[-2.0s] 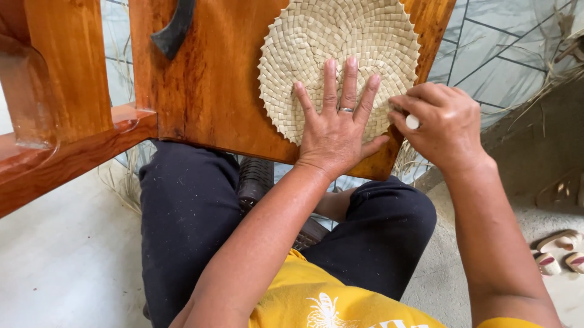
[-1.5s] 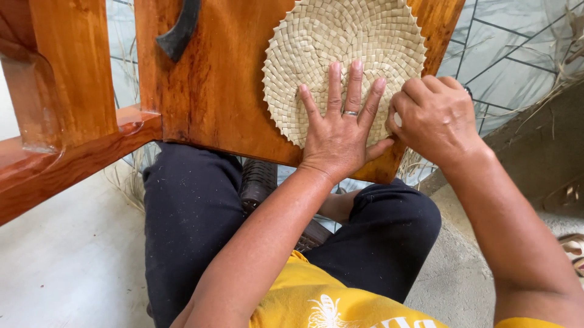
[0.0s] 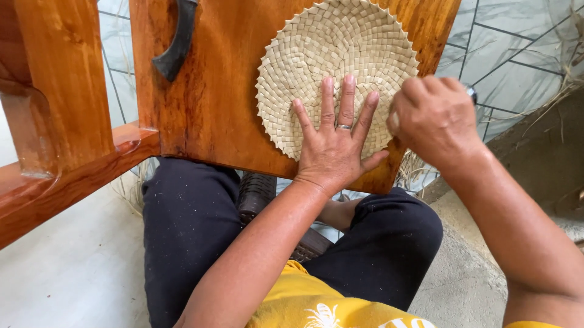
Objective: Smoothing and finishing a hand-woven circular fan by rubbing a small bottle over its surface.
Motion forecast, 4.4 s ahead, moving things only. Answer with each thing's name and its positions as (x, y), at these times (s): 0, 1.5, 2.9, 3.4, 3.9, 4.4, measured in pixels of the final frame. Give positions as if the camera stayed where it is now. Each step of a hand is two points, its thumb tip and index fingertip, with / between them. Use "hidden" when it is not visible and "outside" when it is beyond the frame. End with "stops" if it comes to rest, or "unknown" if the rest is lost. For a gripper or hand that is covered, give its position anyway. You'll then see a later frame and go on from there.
round woven straw fan: (337, 80) (335, 79) (325, 97) stops
small bottle with green label and white cap: (395, 121) (441, 123) (400, 113) (354, 154) (362, 136) (379, 103)
left hand: (393, 154)/(376, 93) (389, 153)/(376, 90) (333, 127)/(327, 83) (342, 120)/(332, 76) (346, 118)/(338, 73) (340, 117)/(338, 74)
right hand: (391, 102)/(404, 97) (478, 111)/(441, 105) (421, 82)/(394, 88) (377, 137)/(346, 138) (389, 119)/(359, 119) (409, 82)/(377, 89)

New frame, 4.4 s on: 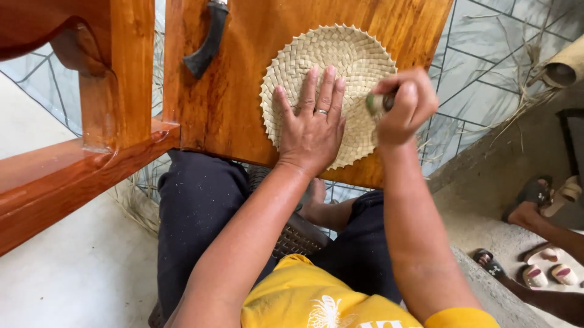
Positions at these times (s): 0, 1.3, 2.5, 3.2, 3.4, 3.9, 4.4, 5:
round woven straw fan: (329, 96) (335, 100) (336, 99) (335, 100) (335, 99) (336, 99) (336, 98) (337, 105)
small bottle with green label and white cap: (381, 103) (351, 147) (343, 152) (351, 120) (343, 147) (346, 135) (348, 122) (358, 157)
left hand: (343, 117)/(343, 80) (330, 125)/(330, 93) (329, 124)/(331, 93) (329, 123)/(330, 92) (328, 124)/(330, 92) (329, 121)/(331, 92) (327, 123)/(330, 92) (331, 126)/(337, 92)
right hand: (406, 85)/(378, 92) (367, 134)/(343, 137) (357, 136)/(334, 140) (367, 100)/(347, 108) (357, 133)/(338, 135) (362, 116)/(342, 123) (368, 102)/(343, 111) (372, 139)/(356, 145)

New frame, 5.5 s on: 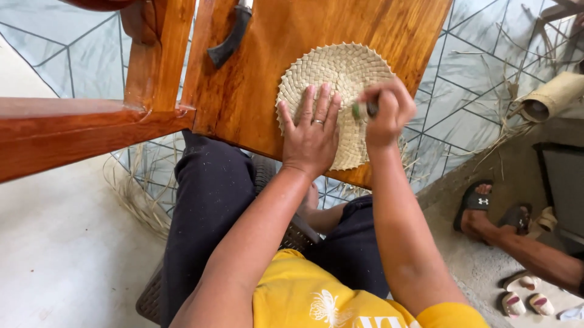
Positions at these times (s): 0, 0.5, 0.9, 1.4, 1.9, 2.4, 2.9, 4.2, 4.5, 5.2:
small bottle with green label and white cap: (366, 109) (381, 94) (383, 92) (359, 156) (382, 95) (386, 97) (380, 117) (383, 84) (374, 141) (384, 109)
left hand: (336, 124)/(340, 95) (337, 128)/(340, 97) (338, 128)/(340, 98) (343, 142)/(338, 108) (348, 143)/(341, 108) (349, 142)/(343, 107) (346, 142)/(343, 107) (348, 142)/(344, 106) (334, 125)/(337, 95) (352, 133)/(348, 99)
right hand: (382, 91)/(363, 98) (401, 76)/(379, 79) (401, 71)/(380, 79) (374, 144)/(358, 140) (402, 76)/(384, 77) (411, 78)/(389, 84) (398, 102)/(378, 108) (400, 59)/(381, 63) (392, 129)/(375, 126) (407, 92)/(384, 99)

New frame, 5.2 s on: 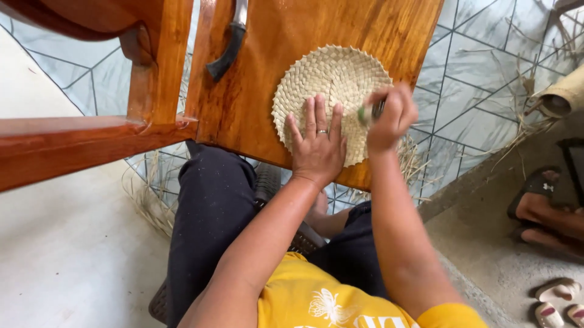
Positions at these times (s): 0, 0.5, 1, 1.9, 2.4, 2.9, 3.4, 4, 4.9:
small bottle with green label and white cap: (372, 112) (377, 80) (354, 159) (368, 78) (439, 135) (463, 122) (438, 132) (372, 148) (382, 141)
right hand: (393, 94)/(372, 103) (395, 55)/(376, 61) (370, 146)/(352, 144) (385, 53)/(367, 57) (428, 119)/(428, 106) (457, 103)/(456, 108) (457, 107)/(445, 109) (389, 145)/(374, 140) (370, 139)/(358, 126)

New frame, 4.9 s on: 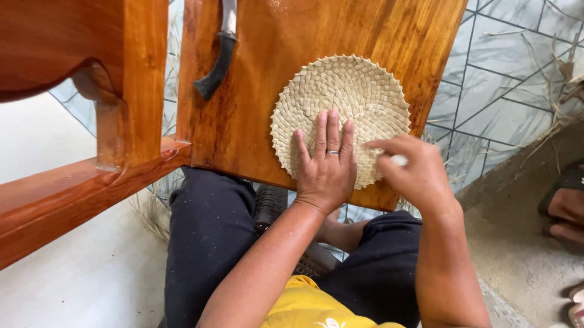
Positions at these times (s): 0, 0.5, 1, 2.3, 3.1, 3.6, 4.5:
small bottle with green label and white cap: (396, 162) (384, 114) (380, 178) (359, 191) (379, 139) (367, 116) (427, 66)
left hand: (355, 153)/(352, 121) (357, 155)/(347, 121) (354, 154)/(347, 121) (349, 154)/(328, 122) (354, 155)/(332, 122) (359, 153)/(335, 121) (363, 152)/(340, 120)
right hand: (381, 160)/(366, 146) (406, 95)/(379, 102) (397, 169)/(377, 162) (378, 178)/(362, 170) (399, 120)/(379, 121) (348, 108)/(346, 110) (426, 50)/(416, 55)

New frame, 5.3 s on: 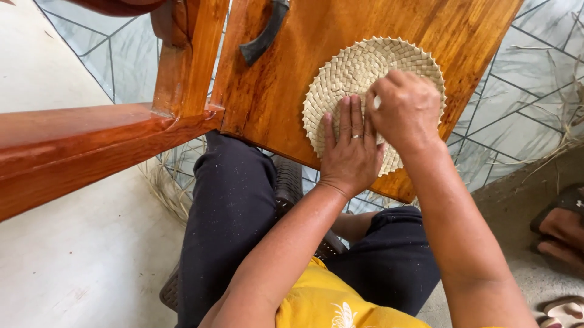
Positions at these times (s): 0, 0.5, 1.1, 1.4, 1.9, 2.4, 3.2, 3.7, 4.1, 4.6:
round woven straw fan: (374, 107) (371, 105) (367, 112) (367, 114) (370, 115) (359, 131) (360, 131) (362, 133) (362, 131) (357, 128)
small bottle with green label and white cap: (377, 103) (441, 103) (405, 178) (425, 96) (423, 113) (415, 153) (373, 104) (356, 94) (338, 90) (410, 115)
left hand: (382, 142)/(371, 105) (386, 142)/(370, 104) (385, 137)/(383, 99) (387, 140)/(383, 102) (387, 141)/(386, 103) (380, 154)/(376, 117) (369, 156)/(381, 133) (370, 161)/(380, 141) (368, 166)/(373, 154) (367, 155)/(388, 132)
right hand: (372, 93)/(376, 96) (465, 76)/(445, 85) (422, 168)/(408, 161) (456, 70)/(427, 75) (449, 88)/(423, 102) (441, 127)/(418, 131) (388, 78)/(368, 89) (369, 57)/(355, 73) (347, 61)/(332, 76) (434, 87)/(410, 95)

